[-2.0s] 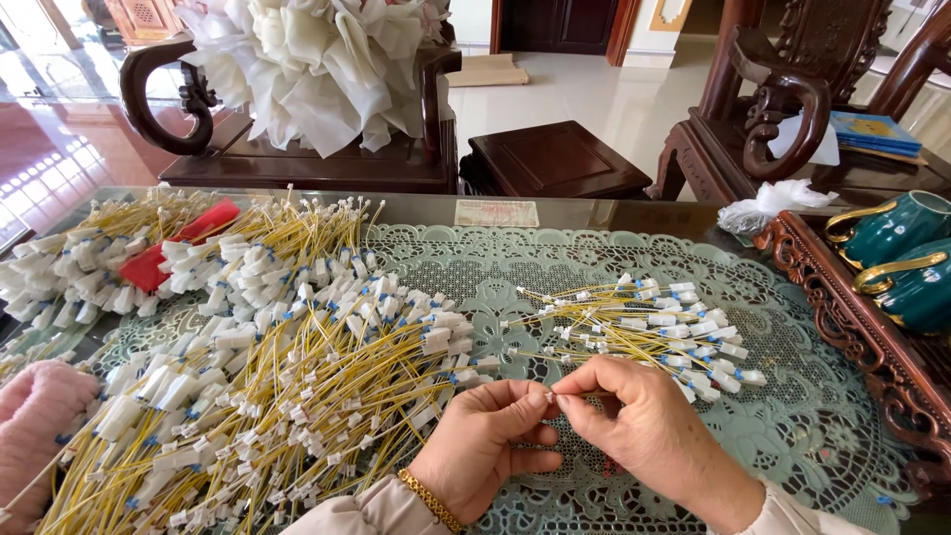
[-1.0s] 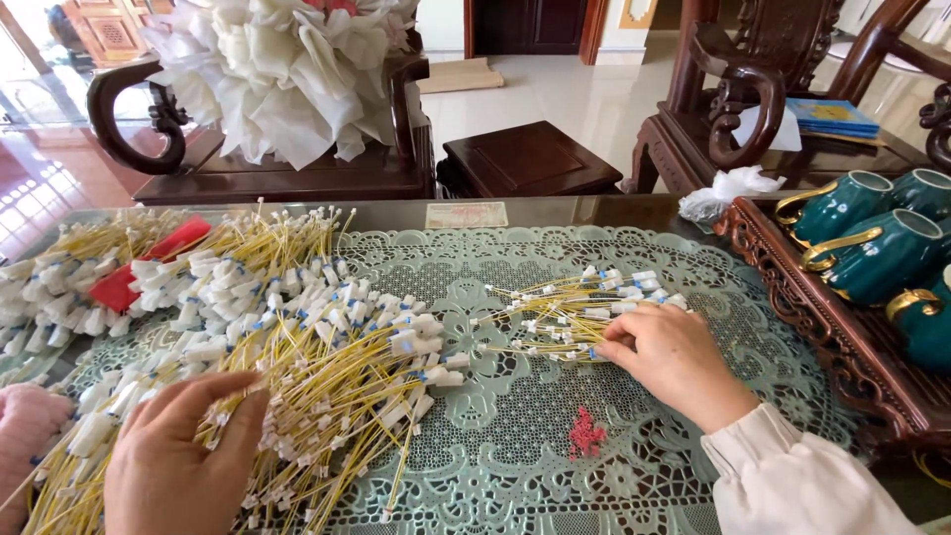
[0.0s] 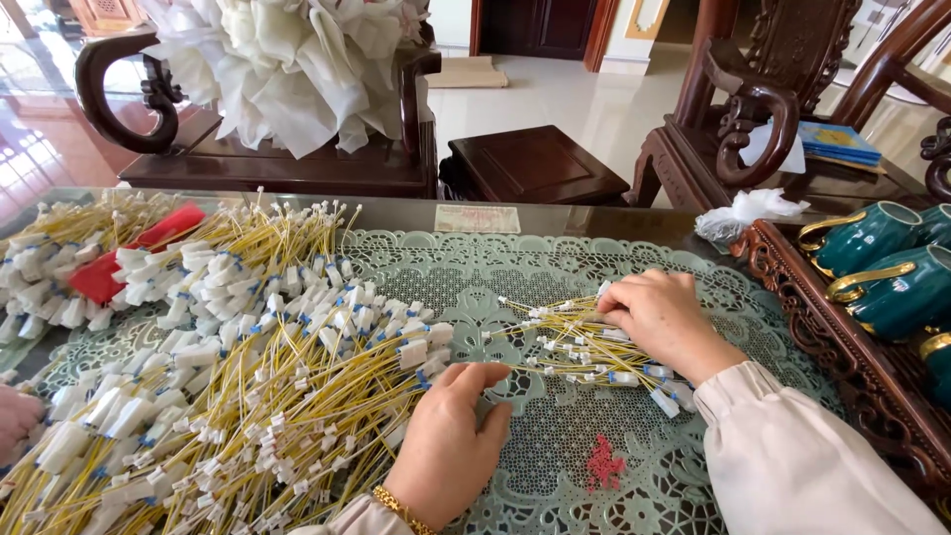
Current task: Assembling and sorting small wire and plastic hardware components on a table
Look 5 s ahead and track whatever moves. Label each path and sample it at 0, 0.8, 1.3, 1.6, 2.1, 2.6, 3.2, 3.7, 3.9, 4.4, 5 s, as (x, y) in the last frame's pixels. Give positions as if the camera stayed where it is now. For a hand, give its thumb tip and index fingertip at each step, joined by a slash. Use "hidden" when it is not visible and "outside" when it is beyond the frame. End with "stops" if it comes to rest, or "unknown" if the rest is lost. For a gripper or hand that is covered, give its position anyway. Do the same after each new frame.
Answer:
yellow wire with white connectors: hidden (585, 345) (576, 398) (577, 398) (577, 399) (572, 403) (575, 405) (559, 380) (555, 376) (559, 391) (547, 418)
left hand: (505, 405)/(502, 376) (523, 397)/(512, 358) (520, 400)/(530, 393) (518, 401)/(530, 391) (517, 402)/(529, 391) (525, 408)/(536, 399) (526, 408)/(536, 400) (501, 379)/(511, 369) (490, 369)/(500, 356) (507, 385)/(518, 376) (538, 421)/(553, 417)
right hand: (601, 316)/(601, 321) (633, 345)/(604, 334) (620, 409)/(608, 390) (622, 435)/(606, 428) (625, 427)/(621, 420) (621, 424)/(623, 430) (616, 418)/(618, 420) (609, 421)/(596, 411) (512, 501)/(515, 484) (476, 518)/(490, 510) (547, 406)/(556, 414)

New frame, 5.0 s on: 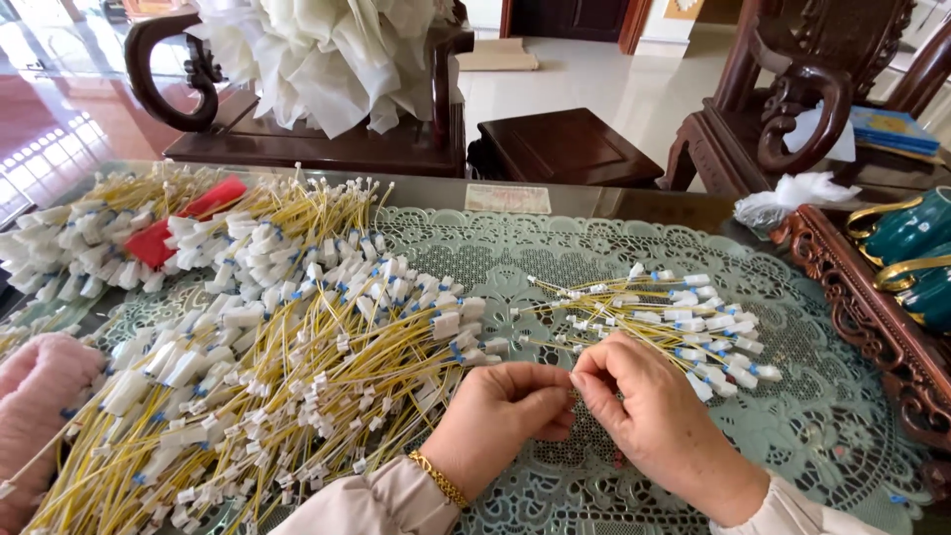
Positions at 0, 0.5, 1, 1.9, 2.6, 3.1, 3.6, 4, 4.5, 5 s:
left hand: (567, 393)/(582, 391) (563, 384)/(570, 393) (560, 377)/(567, 392) (557, 383)/(563, 395) (559, 379)/(565, 391) (554, 376)/(556, 369) (560, 382)/(562, 381) (551, 380)/(546, 369) (552, 384)/(541, 366) (553, 381)/(543, 360)
right hand: (577, 378)/(586, 387) (575, 381)/(583, 389) (572, 386)/(562, 367) (569, 393)/(554, 376) (566, 393)/(562, 383) (568, 390)/(568, 383) (568, 394)/(569, 387) (570, 393)/(570, 391) (569, 397)/(567, 395) (578, 389)/(566, 391)

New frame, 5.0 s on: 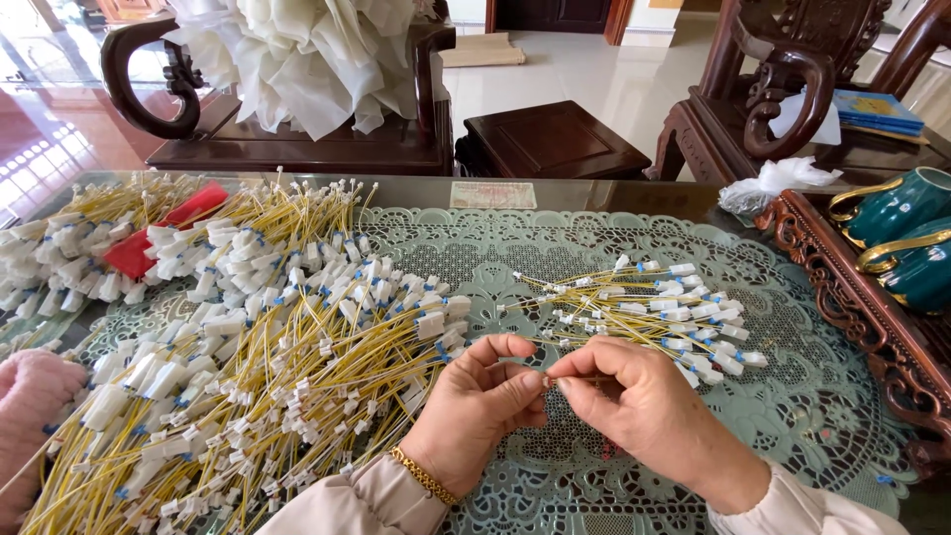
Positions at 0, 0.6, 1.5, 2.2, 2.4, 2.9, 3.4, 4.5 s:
yellow wire with white connectors: hidden hidden hidden hidden (611, 262) (613, 260) (616, 258) (572, 337)
left hand: (537, 377)/(527, 356) (547, 383)/(542, 360) (490, 352)/(498, 335) (523, 375)/(528, 349) (525, 377)/(527, 349) (523, 380)/(530, 358) (527, 374)/(528, 339) (526, 346)/(531, 349)
right hand: (562, 384)/(550, 386) (558, 390)/(553, 394) (633, 282)/(625, 279) (622, 279)/(616, 271) (642, 266)/(642, 276) (620, 301)/(608, 288) (635, 277)/(636, 270) (589, 356)/(580, 327)

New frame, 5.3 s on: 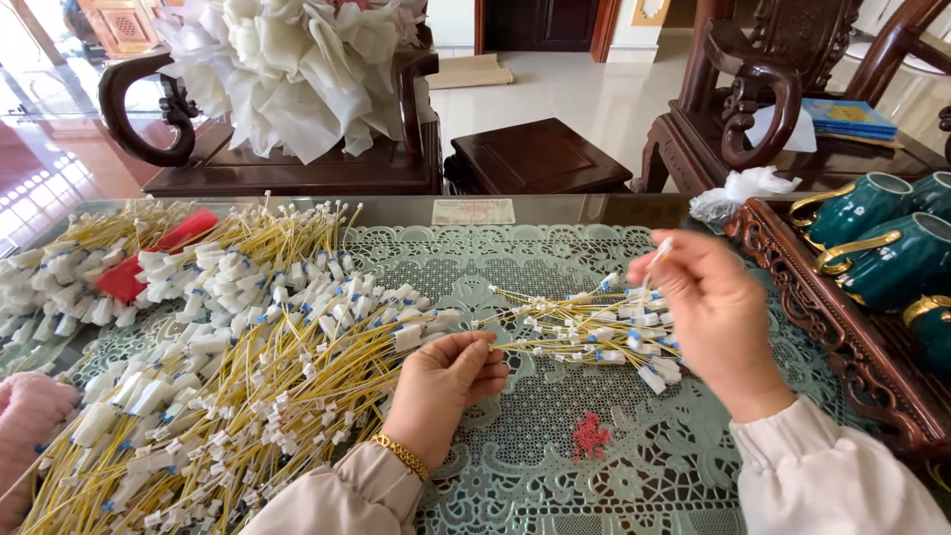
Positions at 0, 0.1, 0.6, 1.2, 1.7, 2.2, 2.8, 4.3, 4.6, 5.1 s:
yellow wire with white connectors: (550, 345) (552, 346) (555, 352) (557, 362) (549, 354) (529, 385) (522, 377) (533, 387) stops
yellow wire with white connectors: (648, 282) (669, 278) hidden hidden hidden hidden hidden hidden hidden hidden
left hand: (484, 344)/(494, 342) (485, 343)/(495, 340) (496, 356)/(503, 354) (507, 365)/(516, 361) (519, 373)/(526, 371) (531, 382)/(536, 391) (523, 378)/(528, 383) (523, 388)/(514, 357) stops
right hand: (654, 266)/(650, 244) (680, 253)/(683, 246) (594, 406)/(581, 399) (573, 464)/(578, 455) (558, 400)/(569, 407) (532, 382)/(537, 379) (522, 387)/(526, 376) (537, 391)/(542, 390) (535, 396)/(540, 395) (552, 389)/(540, 390)

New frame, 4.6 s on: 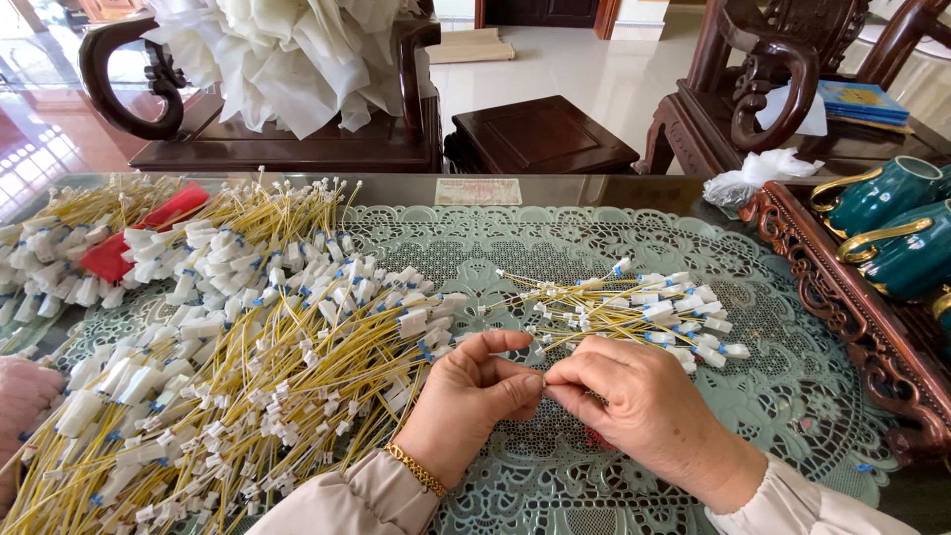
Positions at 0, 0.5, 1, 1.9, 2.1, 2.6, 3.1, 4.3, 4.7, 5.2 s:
yellow wire with white connectors: (548, 382) (552, 378) (553, 358) (401, 432) hidden hidden hidden hidden hidden hidden
yellow wire with white connectors: hidden hidden hidden hidden (596, 263) (554, 355) (570, 339) (566, 350) stops
left hand: (537, 382)/(529, 347) (538, 378)/(531, 343) (546, 366)/(538, 317) (406, 369)/(417, 343) (505, 354)/(508, 315) (540, 366)/(543, 360) (515, 353)/(516, 359) (522, 363)/(513, 365) stops
right hand: (549, 386)/(554, 385) (567, 379)/(554, 380) (558, 370)/(550, 360) (573, 284)/(568, 289) (591, 269)/(582, 263) (560, 351)/(566, 352) (595, 408)/(598, 409) (579, 424)/(588, 414) (565, 417)/(581, 419) (577, 422)/(597, 429)

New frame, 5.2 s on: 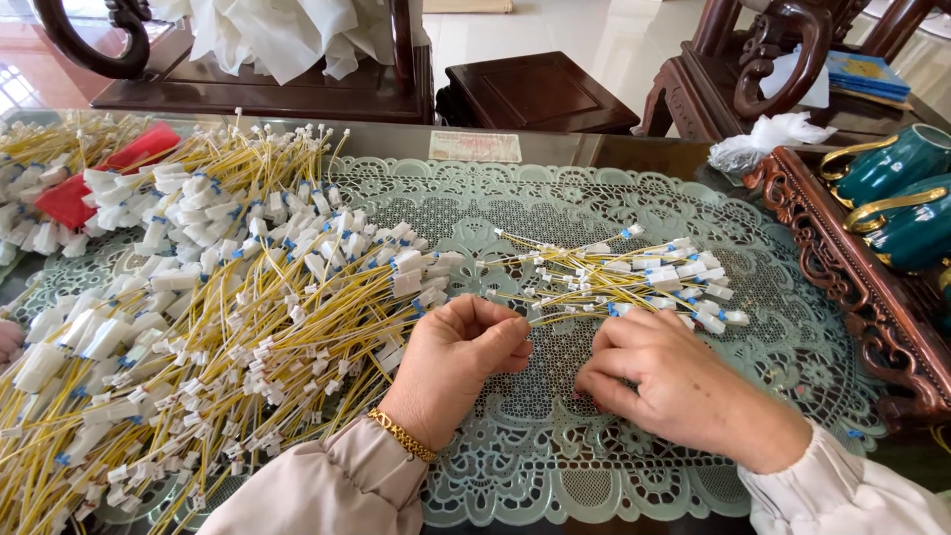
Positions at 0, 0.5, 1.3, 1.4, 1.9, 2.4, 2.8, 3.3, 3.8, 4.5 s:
yellow wire with white connectors: (571, 315) (568, 316) (570, 318) (572, 317) (561, 330) (556, 345) (556, 341) (553, 345) (554, 348) (552, 352)
left hand: (525, 326)/(515, 330) (525, 325)/(514, 330) (527, 327)/(516, 333) (527, 327)/(516, 333) (527, 331)/(529, 324) (531, 336)/(534, 335) (539, 339)/(524, 321) (542, 346)/(527, 326) (543, 350)/(531, 329) (536, 347)/(528, 322)
right hand: (576, 386)/(594, 394) (571, 400)/(579, 392) (561, 399)/(574, 393) (562, 395)/(579, 397) (573, 361)/(564, 356) (578, 351)/(576, 355) (567, 349)/(555, 321) (556, 353)/(544, 327) (560, 357)/(552, 320) (557, 354)/(553, 352)

